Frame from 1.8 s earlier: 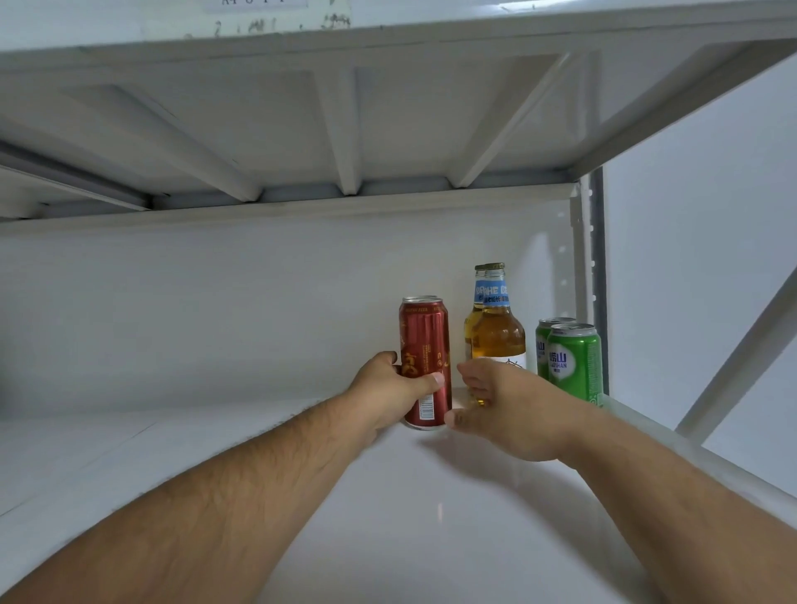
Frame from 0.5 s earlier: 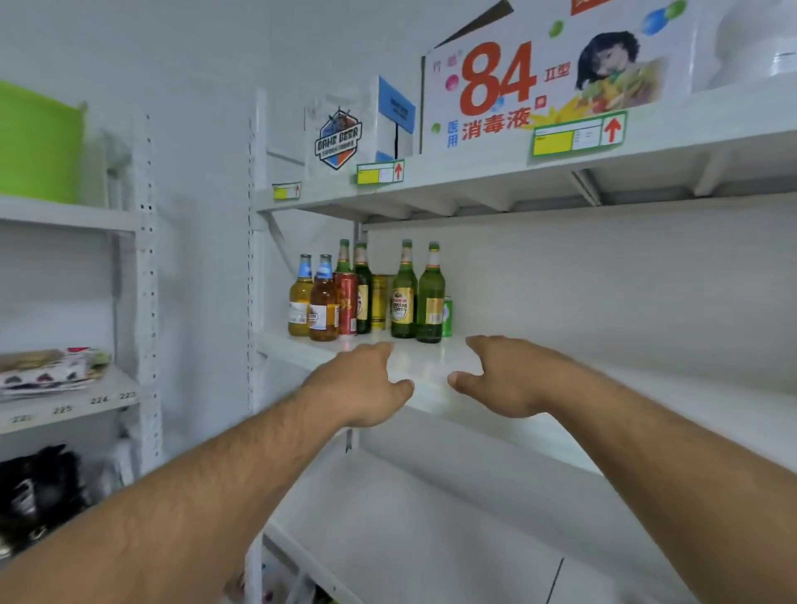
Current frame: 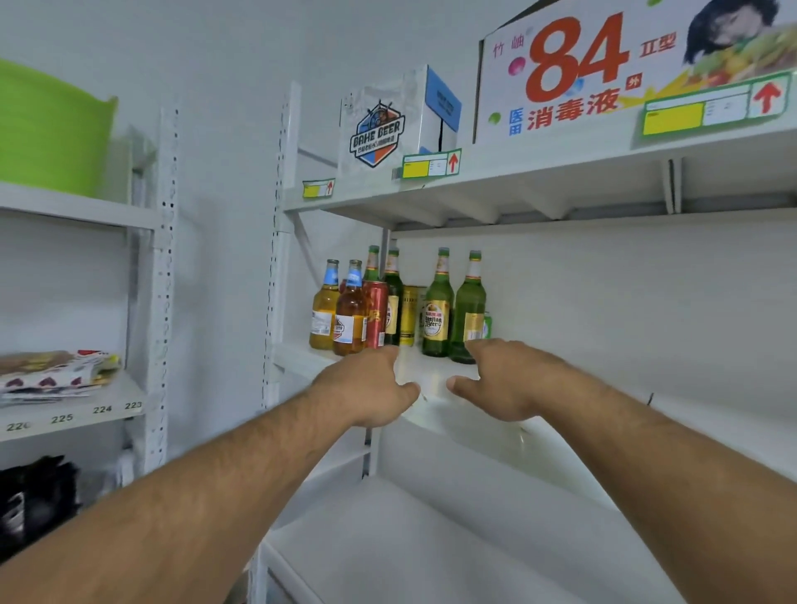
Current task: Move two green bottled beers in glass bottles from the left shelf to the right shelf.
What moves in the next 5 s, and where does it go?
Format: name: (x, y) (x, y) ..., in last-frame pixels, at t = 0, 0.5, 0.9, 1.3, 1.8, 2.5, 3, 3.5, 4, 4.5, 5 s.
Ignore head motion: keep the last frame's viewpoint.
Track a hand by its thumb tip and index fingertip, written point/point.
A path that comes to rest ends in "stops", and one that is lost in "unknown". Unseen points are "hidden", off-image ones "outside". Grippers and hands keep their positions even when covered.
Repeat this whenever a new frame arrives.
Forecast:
green glass beer bottle: (438, 309) (438, 309) (438, 309) (438, 309) (438, 309) (440, 310) (439, 310) (446, 305) (479, 319) (642, 335) outside
green glass beer bottle: (470, 313) (470, 313) (470, 313) (470, 313) (470, 313) (468, 312) (472, 314) (499, 298) (546, 312) (790, 320) outside
left hand: (422, 382)/(402, 341) (430, 347)/(413, 319) (418, 338)/(413, 321) (406, 337)/(408, 316) (418, 328)/(418, 314) (450, 324)/(436, 317) (449, 328)/(438, 319) (451, 328)/(449, 315) (477, 352)/(482, 335) (654, 389)/(647, 357) outside
right hand: (446, 376)/(468, 346) (448, 352)/(468, 336) (439, 343)/(462, 328) (410, 336)/(433, 327) (429, 321)/(458, 313) (449, 293)/(466, 301) (455, 293)/(475, 305) (473, 273)/(502, 283) (498, 277)/(547, 294) (707, 265)/(785, 294) outside

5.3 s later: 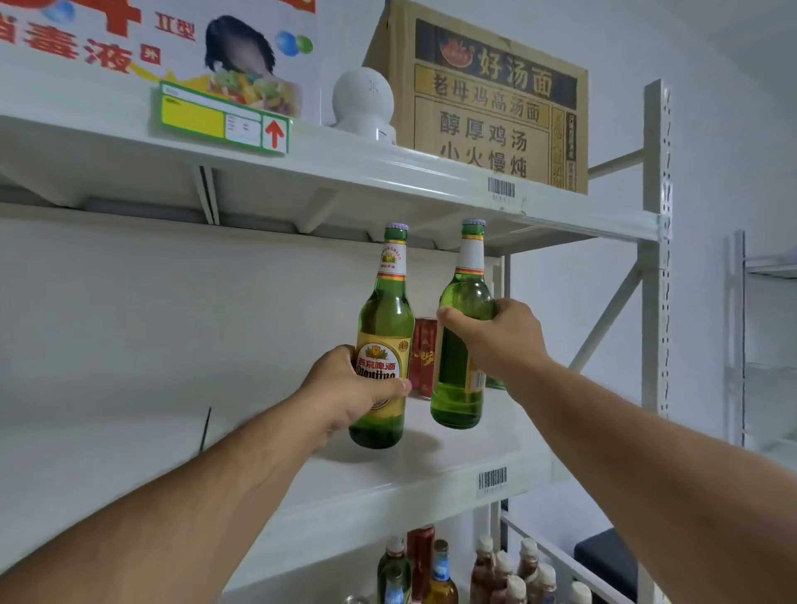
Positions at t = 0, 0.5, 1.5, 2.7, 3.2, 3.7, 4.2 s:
green glass beer bottle: (384, 345) (360, 335) (337, 336) (351, 341) (390, 337) (409, 339) (407, 339)
green glass beer bottle: (463, 333) (412, 326) (379, 340) (387, 337) (396, 338) hidden hidden
left hand: (412, 387)/(383, 364) (381, 365)/(355, 351) (345, 369)/(324, 360) (349, 378)/(330, 367) (388, 369)/(367, 356) (411, 367)/(387, 355) (410, 369)/(386, 357)
right hand: (438, 307)/(460, 319) (393, 307)/(414, 314) (364, 325)/(383, 328) (375, 342)/(388, 345) (410, 369)/(427, 367) (418, 383)/(421, 382) (419, 384)/(423, 385)

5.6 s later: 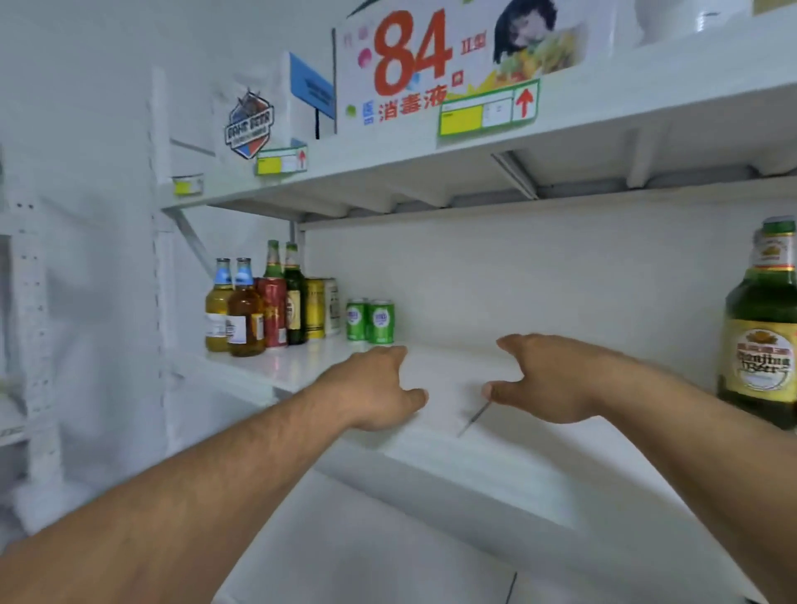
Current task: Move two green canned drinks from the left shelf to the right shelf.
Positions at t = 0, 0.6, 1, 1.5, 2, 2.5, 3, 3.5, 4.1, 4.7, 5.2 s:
green drink can: (357, 319) (357, 319) (357, 319) (357, 319) (357, 319) (357, 319) (357, 319) (357, 321) (351, 310) (342, 321) (393, 352)
green drink can: (381, 321) (381, 321) (381, 321) (381, 321) (381, 321) (381, 321) (381, 321) (384, 325) (393, 295) (393, 305) (474, 340)
left hand: (431, 386)/(407, 335) (264, 377)/(253, 332) (298, 347)/(287, 316) (320, 340)/(310, 314) (311, 331)/(316, 314) (320, 324)/(325, 320) (352, 317)/(342, 306) (361, 325)/(357, 319) (354, 313)/(351, 305) (341, 330)/(340, 311) (383, 364)/(401, 337)
right hand: (479, 380)/(498, 336) (310, 375)/(349, 342) (330, 346)/(356, 331) (349, 341)/(372, 330) (332, 333)/(357, 328) (327, 326)/(350, 320) (358, 311)/(389, 304) (361, 314)/(374, 318) (367, 281)/(380, 286) (345, 285)/(369, 290) (396, 305)/(445, 307)

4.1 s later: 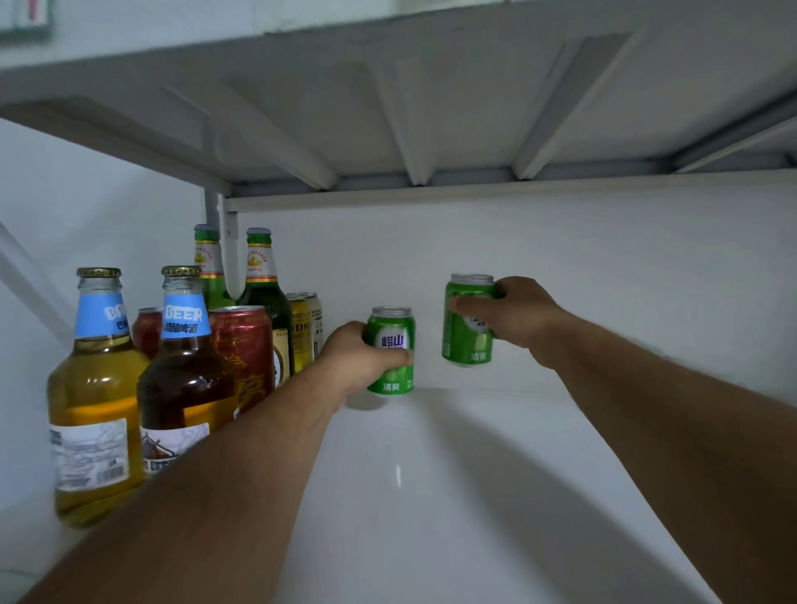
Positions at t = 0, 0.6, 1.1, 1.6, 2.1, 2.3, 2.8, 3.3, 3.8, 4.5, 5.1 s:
green drink can: (391, 351) (555, 416) outside hidden hidden outside outside outside outside outside outside
green drink can: (468, 320) (743, 380) hidden hidden hidden hidden outside outside outside outside outside
left hand: (412, 360)/(392, 344) (603, 447)/(554, 392) outside unknown
right hand: (451, 302)/(468, 308) (712, 343)/(754, 350) unknown

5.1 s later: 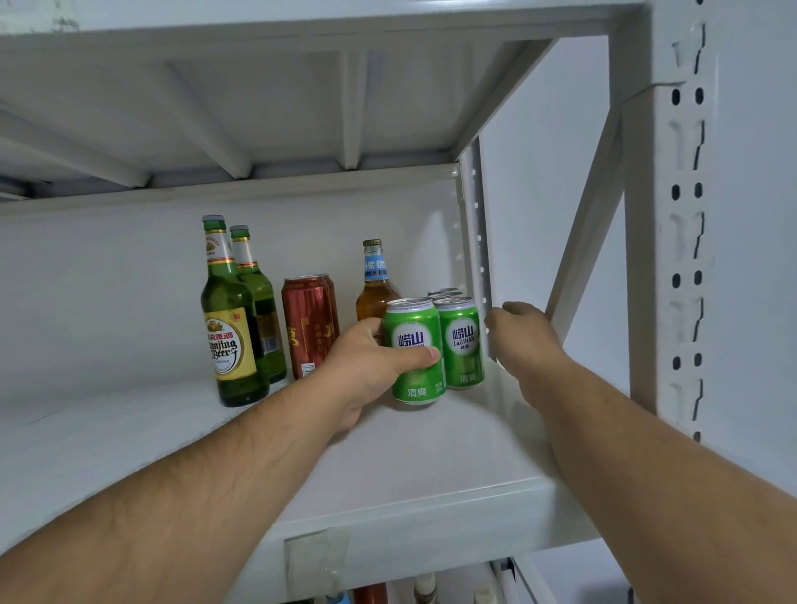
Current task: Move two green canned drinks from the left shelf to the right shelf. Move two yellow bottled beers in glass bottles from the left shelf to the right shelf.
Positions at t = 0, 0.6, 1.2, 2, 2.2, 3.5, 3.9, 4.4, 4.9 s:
green drink can: (413, 351) (460, 357) (454, 362) stops
left hand: (437, 362)/(416, 336) (488, 370)/(459, 342) (441, 397)/(402, 345) outside outside outside outside outside outside
right hand: (497, 320)/(496, 327) (503, 315)/(491, 322) (508, 335)/(497, 328) outside outside outside outside outside outside

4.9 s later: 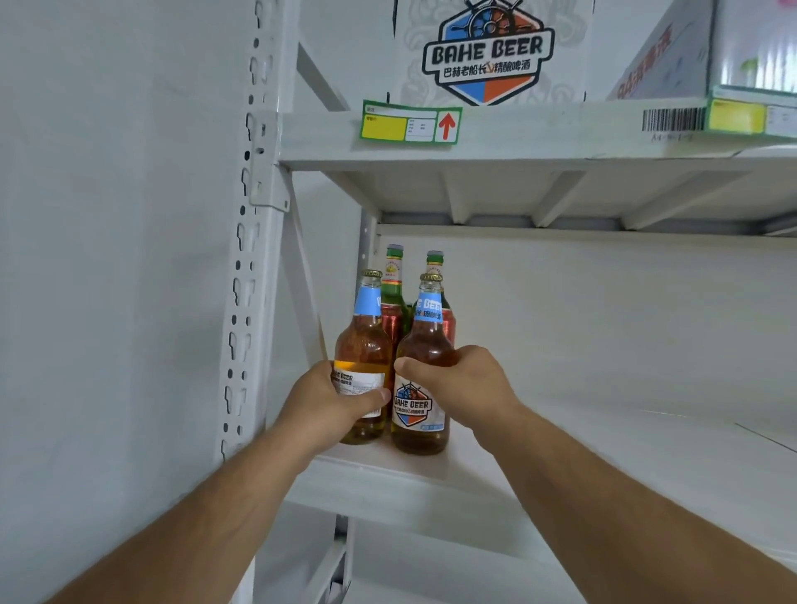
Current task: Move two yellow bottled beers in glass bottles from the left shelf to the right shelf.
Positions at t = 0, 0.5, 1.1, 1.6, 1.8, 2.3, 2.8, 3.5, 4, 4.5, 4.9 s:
yellow beer bottle with blue neck label: (362, 364) (368, 363) (520, 383) outside outside outside outside outside outside outside outside
yellow beer bottle with blue neck label: (423, 371) (444, 359) (684, 373) outside outside hidden outside outside outside outside outside
left hand: (390, 394)/(367, 373) (394, 391)/(369, 369) (563, 442)/(529, 402) outside outside unknown
right hand: (398, 360)/(420, 363) (421, 341)/(444, 346) (662, 349)/(696, 355) outside outside unknown

